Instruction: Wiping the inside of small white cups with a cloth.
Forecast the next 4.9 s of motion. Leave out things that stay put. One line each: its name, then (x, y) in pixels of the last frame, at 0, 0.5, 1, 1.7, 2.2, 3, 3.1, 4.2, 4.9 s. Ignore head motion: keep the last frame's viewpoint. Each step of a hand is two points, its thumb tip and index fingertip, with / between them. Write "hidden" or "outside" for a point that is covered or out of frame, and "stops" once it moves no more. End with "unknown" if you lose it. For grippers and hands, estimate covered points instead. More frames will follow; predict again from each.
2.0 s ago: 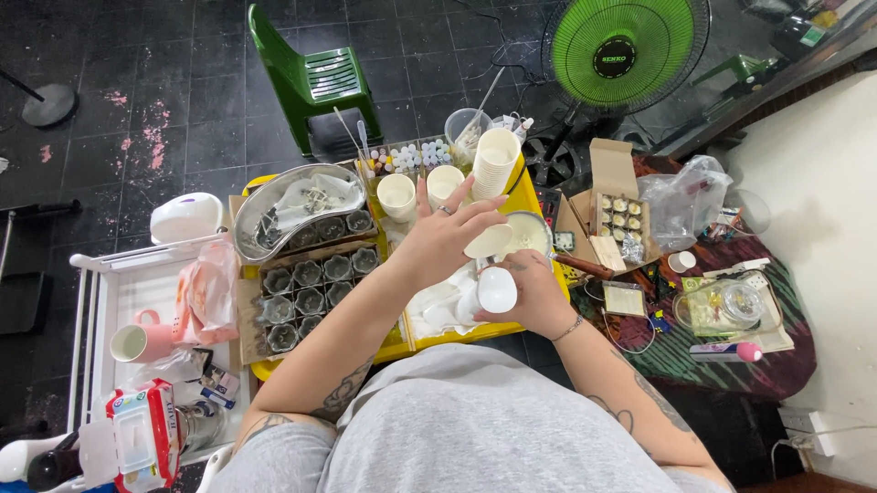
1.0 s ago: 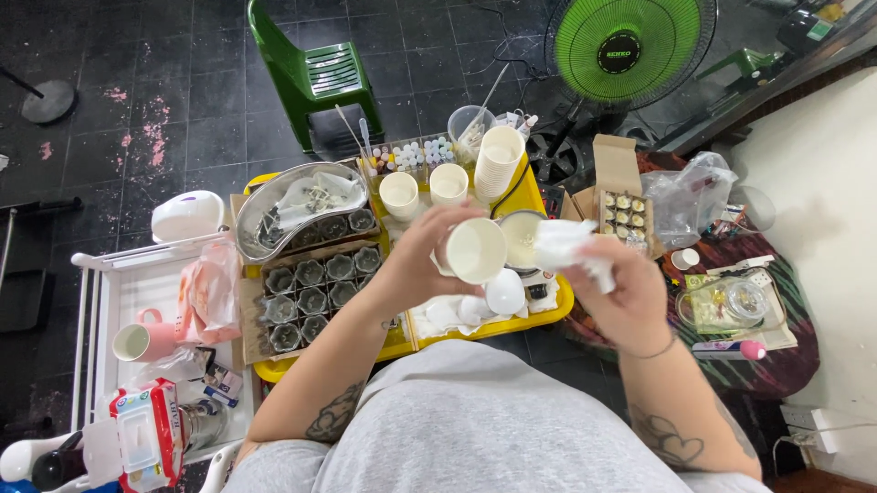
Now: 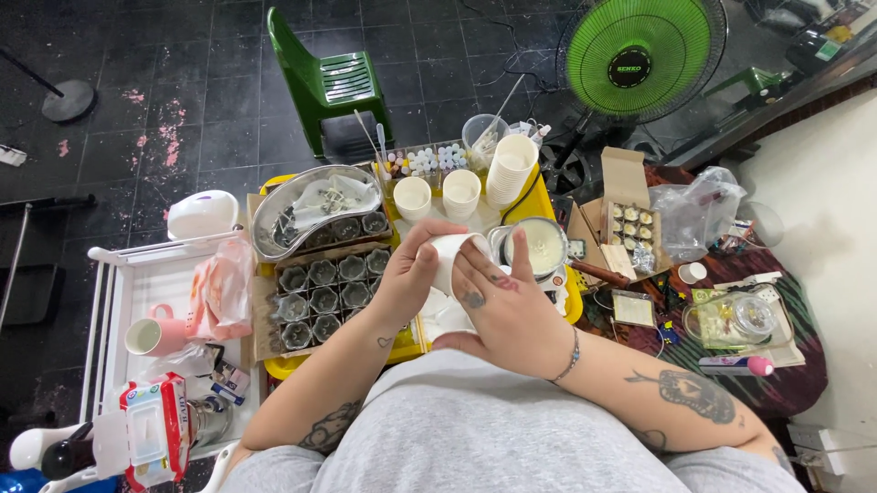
small white paper cup: (456, 263) (451, 279) (450, 265) (450, 274) (456, 272) (472, 248) (476, 244) (462, 274) (465, 276)
white wiping cloth: (478, 257) (468, 317) (467, 293) (467, 264) (461, 265) (494, 238) hidden hidden (474, 276)
left hand: (427, 250)/(459, 235) (431, 250)/(457, 247) (417, 233)/(452, 237) (426, 239)/(462, 248) (424, 237)/(459, 249) (428, 232)/(494, 269) (458, 251)/(460, 216) (436, 237)/(470, 255) (440, 242)/(477, 273)
right hand: (436, 340)/(451, 256) (455, 359)/(442, 306) (458, 310)/(442, 292) (474, 304)/(453, 296) (475, 304)/(451, 285) (483, 295)/(474, 274) (477, 285)/(477, 263) (476, 309)/(457, 292) (480, 317)/(471, 300)

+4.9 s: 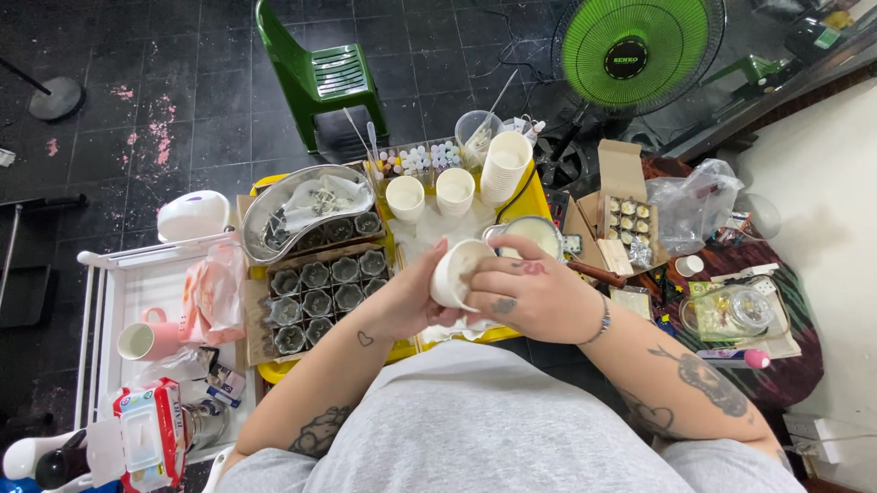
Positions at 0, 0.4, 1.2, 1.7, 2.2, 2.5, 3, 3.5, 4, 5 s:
small white paper cup: (460, 273) (457, 288) (459, 251) (472, 266) (499, 275) (509, 288) (498, 281) (443, 200) (417, 191) (407, 187)
white wiping cloth: (469, 274) (558, 220) (474, 294) (504, 258) (493, 283) (520, 253) (519, 268) (542, 262) (595, 283) (590, 292)
left hand: (435, 239)/(472, 269) (407, 265)/(459, 262) (456, 280)/(460, 232) (462, 312)/(454, 228) (491, 318)/(496, 247) (493, 330)/(490, 241) (495, 322)/(490, 243) (461, 243)/(416, 194) (423, 221)/(414, 170) (465, 214)/(459, 161)
right hand: (475, 315)/(466, 298) (596, 223)/(577, 212) (496, 303)/(476, 290) (480, 306)/(494, 243) (493, 325)/(502, 297) (499, 328)/(509, 256) (496, 317)/(506, 256) (536, 286)/(527, 249) (599, 291)/(594, 264) (588, 300)/(579, 272)

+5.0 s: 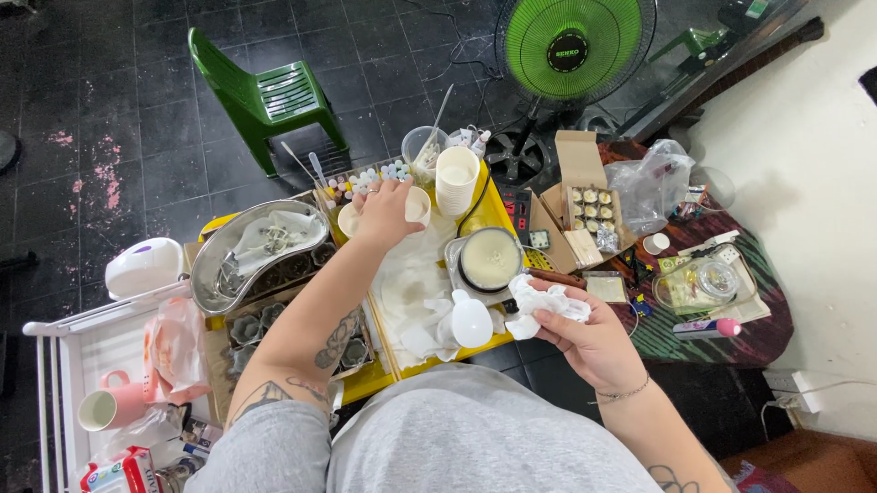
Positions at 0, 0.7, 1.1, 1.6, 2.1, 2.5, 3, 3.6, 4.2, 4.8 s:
small white paper cup: hidden hidden hidden hidden hidden (396, 193) (449, 274) (485, 269) (391, 282) (413, 241)
small white paper cup: (414, 204) (410, 201) (403, 197) (406, 196) (403, 194) (392, 185) (423, 266) (393, 281) (400, 207) (400, 207)
white wiping cloth: (545, 304) (538, 306) (540, 306) (535, 309) (536, 309) (535, 309) (485, 277) (524, 283) (546, 269) (540, 305)
left hand: (422, 233)/(408, 181) (418, 227)/(406, 179) (412, 220)/(397, 180) (411, 217)/(401, 177) (408, 216)/(398, 179) (402, 212)/(387, 171) (422, 287)/(424, 243) (376, 300)/(392, 228) (393, 295)/(405, 236) (414, 267)/(422, 217)
right hand: (544, 313)/(534, 284) (538, 314)/(526, 286) (540, 313)/(530, 289) (535, 315)/(524, 291) (535, 313)/(524, 290) (535, 312)/(524, 290) (450, 318)/(469, 249) (472, 308)/(495, 247) (507, 294)/(546, 226) (513, 324)/(529, 272)

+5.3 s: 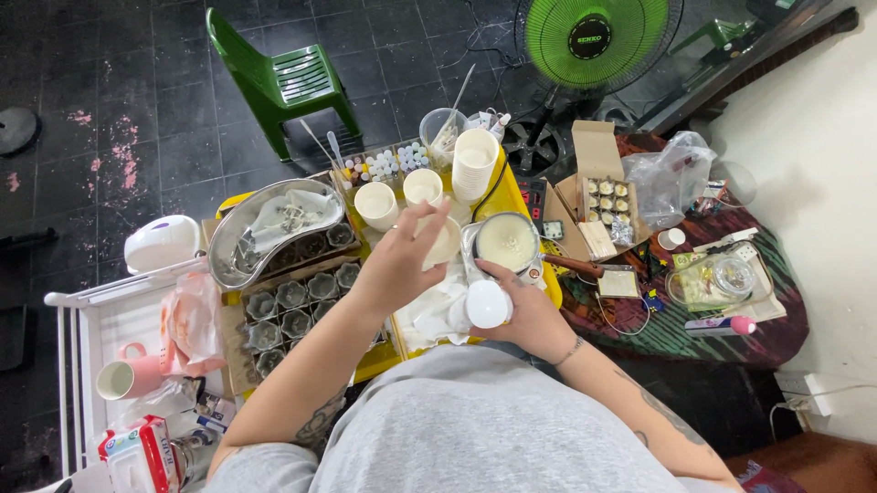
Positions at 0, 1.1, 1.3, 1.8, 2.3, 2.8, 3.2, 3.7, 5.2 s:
small white paper cup: (440, 241) (452, 250) (442, 240) (445, 257) (437, 275) (428, 289) (421, 286) (414, 293) (377, 275)
white wiping cloth: hidden hidden hidden (561, 239) (426, 294) (427, 294) (414, 299) (418, 298) (420, 315)
white spray bottle: (486, 304) (471, 299) (474, 299) (449, 326) stops
left hand: (446, 269)/(449, 206) (465, 278)/(446, 207) (454, 266)/(429, 199) (464, 288)/(422, 213) (453, 309)/(419, 256) (451, 308)/(416, 263) (450, 309)/(400, 273) (439, 332)/(397, 250) (371, 295)/(363, 256)
right hand: (473, 335)/(481, 260) (462, 326)/(467, 280) (466, 333)/(473, 266) (556, 259)/(574, 237) (437, 321)/(406, 288) (425, 345)/(440, 279) (423, 357)/(402, 318) (437, 321)/(414, 295) (437, 308)/(391, 289)

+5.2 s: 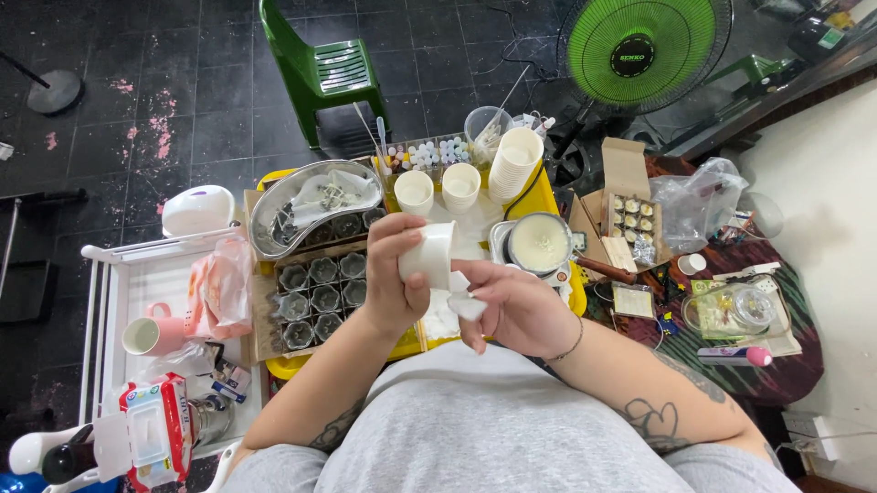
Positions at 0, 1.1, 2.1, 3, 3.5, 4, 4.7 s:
small white paper cup: (428, 255) (457, 278) (464, 265) (470, 259) (469, 267) (470, 261) (479, 269)
white wiping cloth: (465, 299) (463, 282) (467, 275) (478, 288) (472, 297) (477, 290) (484, 279)
left hand: (421, 273)/(415, 234) (436, 239)/(464, 256) (438, 231)/(460, 243) (429, 271)/(444, 202) (485, 307)/(471, 241) (479, 297)/(459, 234) (476, 305)/(463, 238)
right hand: (482, 293)/(437, 270) (506, 306)/(445, 299) (485, 306)/(458, 293) (482, 286)/(471, 277) (468, 299)/(460, 290) (473, 297)/(460, 283) (483, 297)/(472, 287)

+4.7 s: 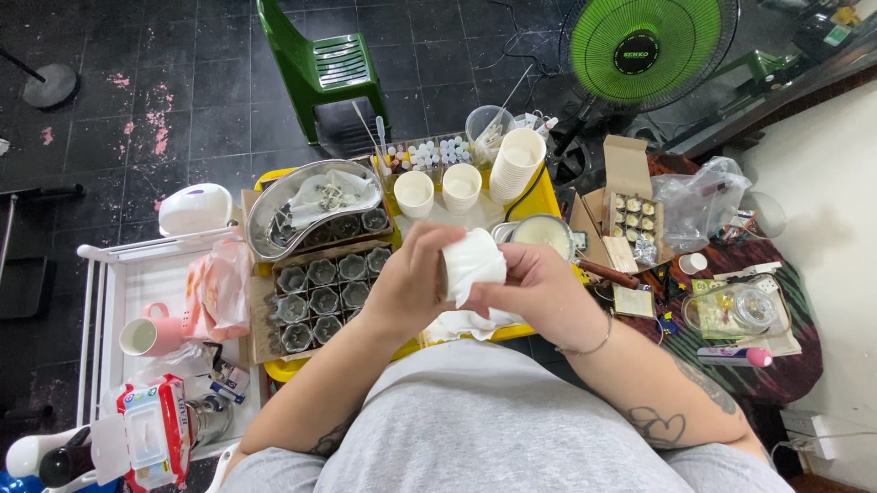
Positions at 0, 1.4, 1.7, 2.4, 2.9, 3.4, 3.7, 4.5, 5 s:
small white paper cup: (471, 264) (470, 264) (416, 182) stops
small white paper cup: (462, 183) (462, 183) (462, 183) (462, 183) (465, 176) (475, 180) (498, 230) (499, 241) (488, 234)
white wiping cloth: (477, 274) (526, 297) (609, 276) (598, 289) (597, 288) (591, 302) (556, 307) hidden hidden
left hand: (470, 300)/(457, 233) (470, 304)/(472, 221) (431, 207)/(401, 169) (472, 205)/(448, 154) (473, 203)/(452, 162) (484, 212)/(472, 146) (500, 257)/(493, 200) (499, 272)/(487, 209) (492, 261)/(475, 203)
right hand: (476, 292)/(465, 282) (517, 308)/(508, 283) (601, 287)/(594, 261) (595, 295)/(584, 275) (593, 295)/(583, 278) (590, 309)/(578, 292) (531, 344)/(535, 273) (490, 325)/(501, 287) (504, 340)/(519, 255)

